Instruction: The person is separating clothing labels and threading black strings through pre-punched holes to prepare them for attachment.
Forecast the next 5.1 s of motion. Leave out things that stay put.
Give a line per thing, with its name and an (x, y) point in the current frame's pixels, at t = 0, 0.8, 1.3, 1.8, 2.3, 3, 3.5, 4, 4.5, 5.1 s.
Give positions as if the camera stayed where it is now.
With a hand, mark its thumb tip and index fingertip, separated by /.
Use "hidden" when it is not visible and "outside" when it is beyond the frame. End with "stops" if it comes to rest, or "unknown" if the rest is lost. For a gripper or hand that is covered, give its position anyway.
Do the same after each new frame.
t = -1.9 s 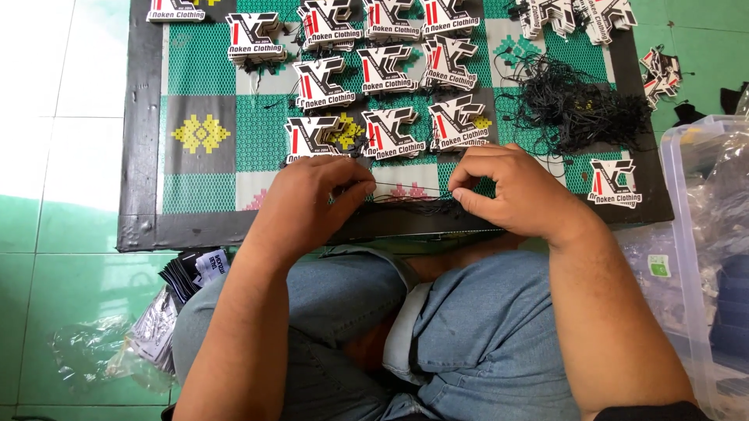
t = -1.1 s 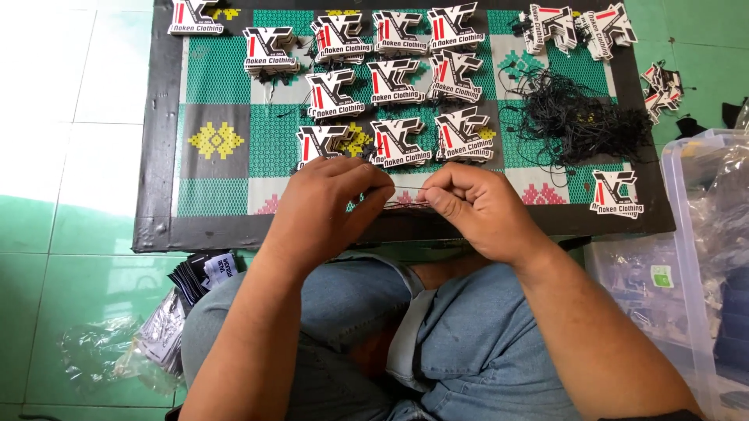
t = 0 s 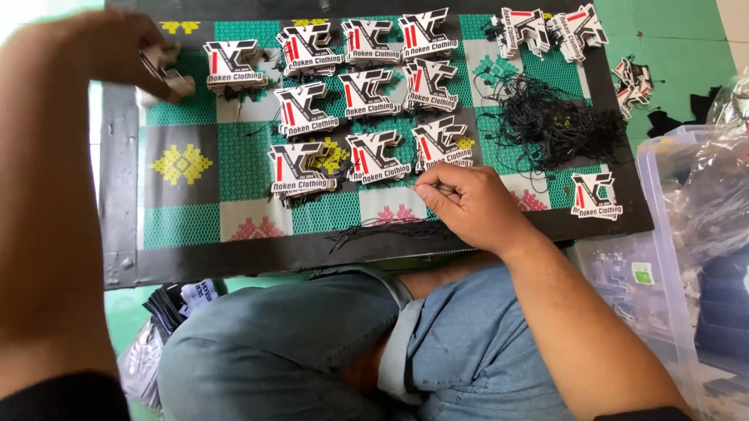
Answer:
stack of Noken Clothing labels: (166, 76) (208, 216) (207, 210) (213, 200) stops
Noken Clothing label: hidden hidden (206, 196) (328, 184) (378, 195) (395, 212) (390, 212) (392, 216) (390, 231) (362, 227)
thin black string: (419, 187) (421, 184) (416, 183) (412, 162) (428, 176) (413, 188) (405, 194) (408, 197) (412, 219) (403, 210)
left hand: (178, 105)/(160, 46) (208, 229)/(202, 168) (198, 228)/(190, 166) (328, 230)/(303, 154) (361, 205)/(357, 173) (379, 219)/(383, 200) (378, 218)/(381, 202) (384, 220)/(384, 211) (385, 234)/(395, 221) (352, 229)/(358, 218)
right hand: (418, 190)/(419, 195) (420, 188)/(419, 190) (416, 188)/(416, 190) (420, 161)/(408, 164) (437, 179)/(426, 178) (423, 186)/(414, 188) (411, 192)/(407, 191) (416, 196)/(403, 191) (408, 228)/(400, 227) (422, 199)/(426, 219)

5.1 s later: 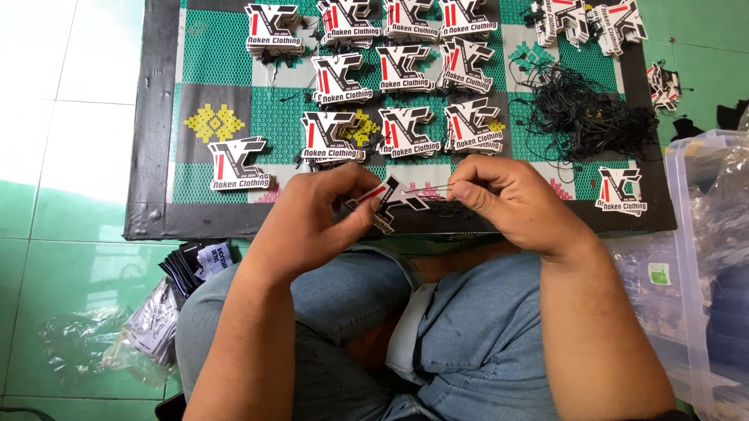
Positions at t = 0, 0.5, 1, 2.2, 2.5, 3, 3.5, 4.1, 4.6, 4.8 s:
Noken Clothing label: (389, 202) (416, 220) (417, 193) (277, 94) stops
thin black string: hidden hidden hidden hidden (398, 199) (400, 198) (407, 185) (413, 172) (425, 192) (423, 189)
left hand: (378, 204)/(385, 194) (400, 216)/(397, 216) (398, 188)/(399, 178) (275, 92)/(262, 87) (374, 197)/(373, 187) (384, 204)/(380, 200) (391, 208)/(387, 193) (372, 181)/(369, 186) (419, 198)/(421, 192) (408, 188)/(413, 183)
right hand: (450, 180)/(452, 201) (418, 200)/(411, 212) (398, 206)/(386, 222) (434, 181)/(429, 182) (415, 204)/(415, 201) (414, 198)/(418, 196) (424, 180)/(415, 175) (453, 164)/(443, 170) (432, 182)/(423, 186) (442, 176)/(432, 180)

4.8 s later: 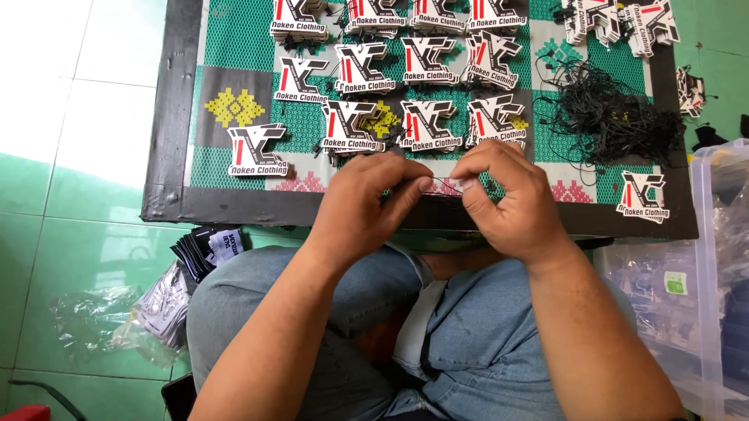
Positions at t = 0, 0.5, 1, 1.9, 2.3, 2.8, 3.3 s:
Noken Clothing label: hidden hidden (247, 144) (309, 147) (422, 183) (424, 184) (415, 194)
thin black string: (445, 184) (439, 188) (428, 182) (437, 170) (442, 175) (438, 175) (436, 185)
left hand: (429, 183)/(434, 177) (436, 196)/(439, 190) (343, 163)/(324, 136) (311, 148)/(301, 165) (415, 185)/(419, 187) (412, 187)/(418, 180) (426, 191)/(435, 181)
right hand: (464, 172)/(453, 176) (436, 196)/(417, 174) (444, 175)/(435, 186) (455, 174)/(447, 179) (453, 180)/(445, 187) (451, 179)/(440, 187) (443, 181)/(440, 187)

